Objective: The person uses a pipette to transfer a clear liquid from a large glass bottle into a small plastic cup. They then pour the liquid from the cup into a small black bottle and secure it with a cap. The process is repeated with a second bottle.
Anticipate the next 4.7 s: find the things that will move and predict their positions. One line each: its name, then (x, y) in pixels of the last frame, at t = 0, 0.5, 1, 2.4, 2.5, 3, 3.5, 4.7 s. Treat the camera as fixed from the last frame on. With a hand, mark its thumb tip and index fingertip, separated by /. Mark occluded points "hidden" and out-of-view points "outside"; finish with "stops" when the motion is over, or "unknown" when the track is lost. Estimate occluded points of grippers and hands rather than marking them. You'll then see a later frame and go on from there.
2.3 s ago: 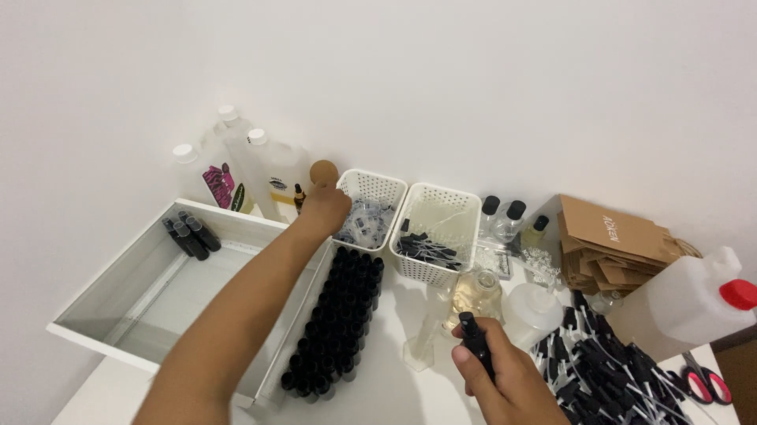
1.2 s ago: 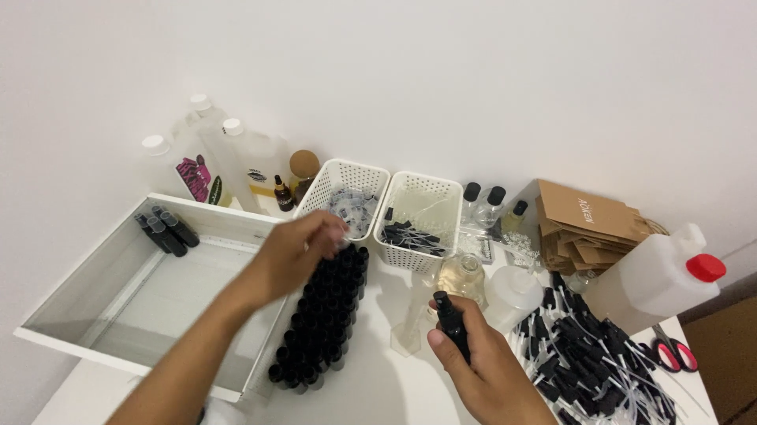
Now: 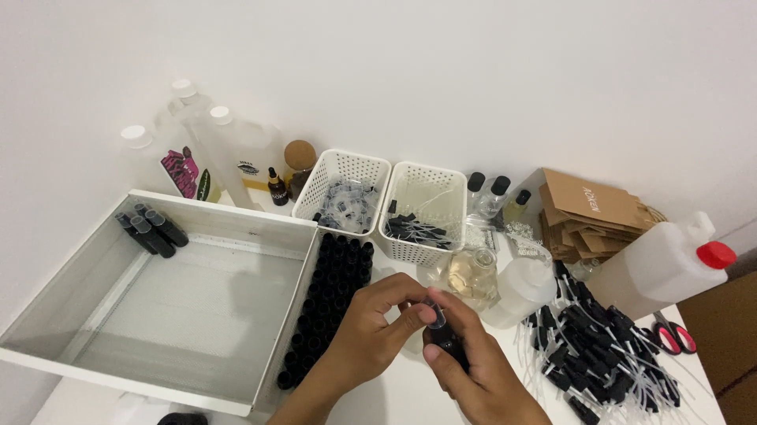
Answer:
small black spray bottle: (447, 340) (455, 343) (471, 346) (183, 232) (185, 230) (172, 234) (157, 239) (157, 239)
small clear plastic cap: (435, 315) (451, 330) (469, 337) hidden hidden hidden (143, 224) (143, 224)
left hand: (434, 309)/(439, 309) (425, 308)/(436, 304) (429, 308)/(437, 308) (162, 223)/(174, 211) (161, 223)/(172, 215) (151, 220)/(160, 205) (258, 303)/(250, 285) (413, 356)/(407, 337)
right hand: (429, 347)/(428, 290) (442, 351)/(441, 311) (455, 349)/(463, 320) (530, 355)/(565, 279) (525, 354)/(557, 280) (541, 352)/(552, 295) (585, 347)/(589, 301) (447, 309)/(490, 262)

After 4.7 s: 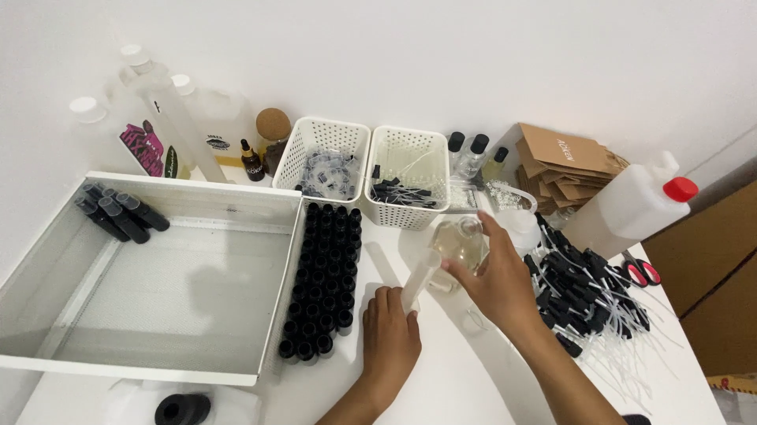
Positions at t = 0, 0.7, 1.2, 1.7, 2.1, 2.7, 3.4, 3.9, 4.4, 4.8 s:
large glass bottle of pale liquid: (457, 249) (453, 249) (537, 271) (517, 302) (505, 295) (504, 290) (509, 290) stops
right hand: (443, 262)/(480, 214) (437, 279)/(468, 232) (532, 298)/(583, 229) (506, 330)/(523, 257) (495, 326)/(489, 258) (497, 323)/(481, 260) (505, 320)/(480, 257) (507, 322)/(483, 258) stops

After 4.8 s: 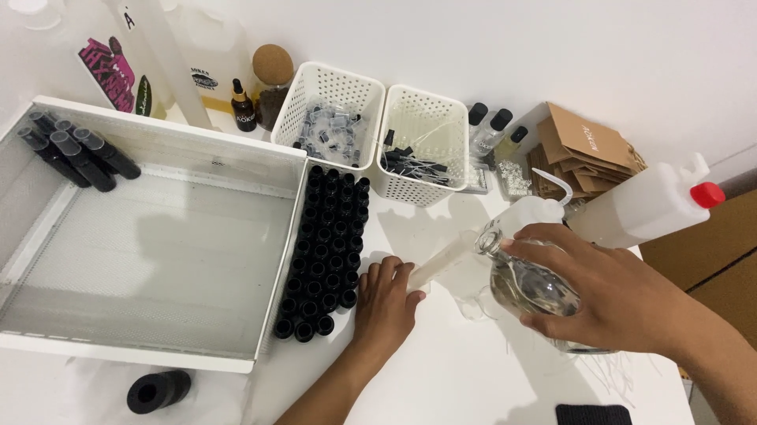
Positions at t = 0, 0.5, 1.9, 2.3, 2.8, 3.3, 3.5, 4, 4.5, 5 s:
large glass bottle of pale liquid: (536, 287) (537, 287) (535, 286) (535, 285) (525, 284) (513, 248) (490, 247) (470, 233) (464, 232) (462, 217)
right hand: (530, 322)/(507, 248) (532, 323)/(506, 247) (534, 323)/(505, 248) (535, 321)/(506, 248) (516, 319)/(516, 237) (500, 285)/(537, 206) (477, 277)/(497, 209) (465, 266)/(478, 198) (457, 259)/(480, 209) (474, 248)/(518, 190)

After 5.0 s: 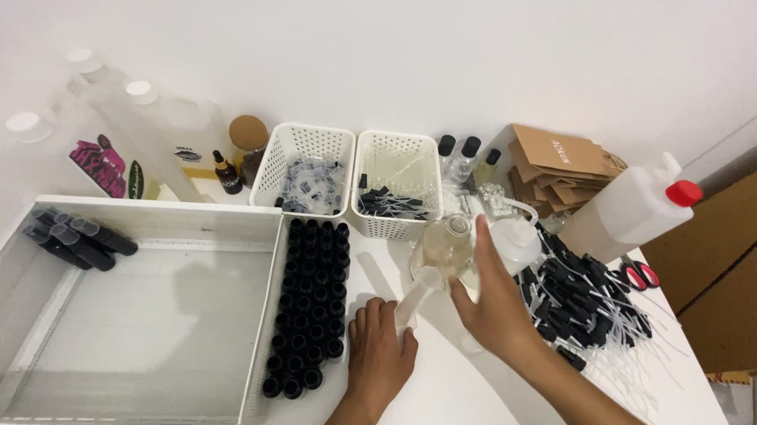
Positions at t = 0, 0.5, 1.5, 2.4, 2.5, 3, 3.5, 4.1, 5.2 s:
plastic squeeze wash bottle with curved spout: (513, 247) (504, 252) (563, 319) (566, 318) (566, 319) (568, 318) (569, 317) (564, 317) (548, 319)
right hand: (451, 281)/(484, 219) (485, 277)/(540, 222) (554, 355)/(567, 273) (555, 351)/(568, 270) (557, 350)/(570, 269) (557, 350)/(571, 269) (560, 350)/(572, 269) (553, 349)/(565, 269) (539, 353)/(558, 271)

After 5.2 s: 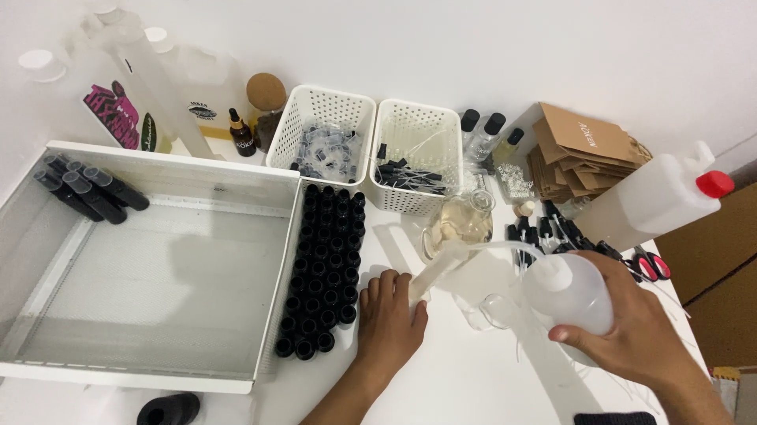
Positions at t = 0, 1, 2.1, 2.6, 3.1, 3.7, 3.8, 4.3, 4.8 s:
plastic squeeze wash bottle with curved spout: (568, 300) (516, 226) stops
translucent plastic measuring cylinder: (436, 269) (436, 269) (436, 269) (439, 266) (525, 290) (511, 287) (510, 287) (515, 295) (511, 297)
small clear beaker cup: (493, 312) (493, 312) (473, 333) (399, 301) (407, 283) (414, 280) (414, 279) (427, 285) (433, 287)
left hand: (421, 303)/(410, 281) (422, 305)/(411, 281) (471, 348)/(455, 308) (416, 309)/(386, 279) (424, 296)/(398, 268) (432, 295)/(407, 268) (432, 295)/(408, 268) (441, 301)/(420, 268) (446, 303)/(428, 271)
right hand: (554, 334)/(579, 254) (507, 240)/(546, 200) (466, 370)/(480, 306) (444, 282)/(456, 235) (531, 299)/(526, 274) (517, 295)/(503, 275) (514, 297)/(507, 273) (520, 310)/(509, 281) (513, 308)/(503, 282)

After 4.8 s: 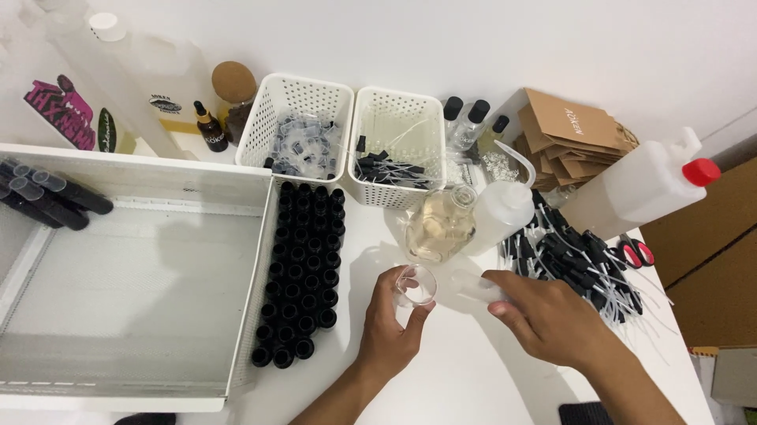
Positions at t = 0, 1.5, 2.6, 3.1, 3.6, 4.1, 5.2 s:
right hand: (496, 306)/(486, 278) (503, 308)/(499, 284) (503, 303)/(499, 281) (505, 301)/(501, 280) (502, 303)/(498, 281) (504, 302)/(499, 280) (508, 302)/(506, 282)

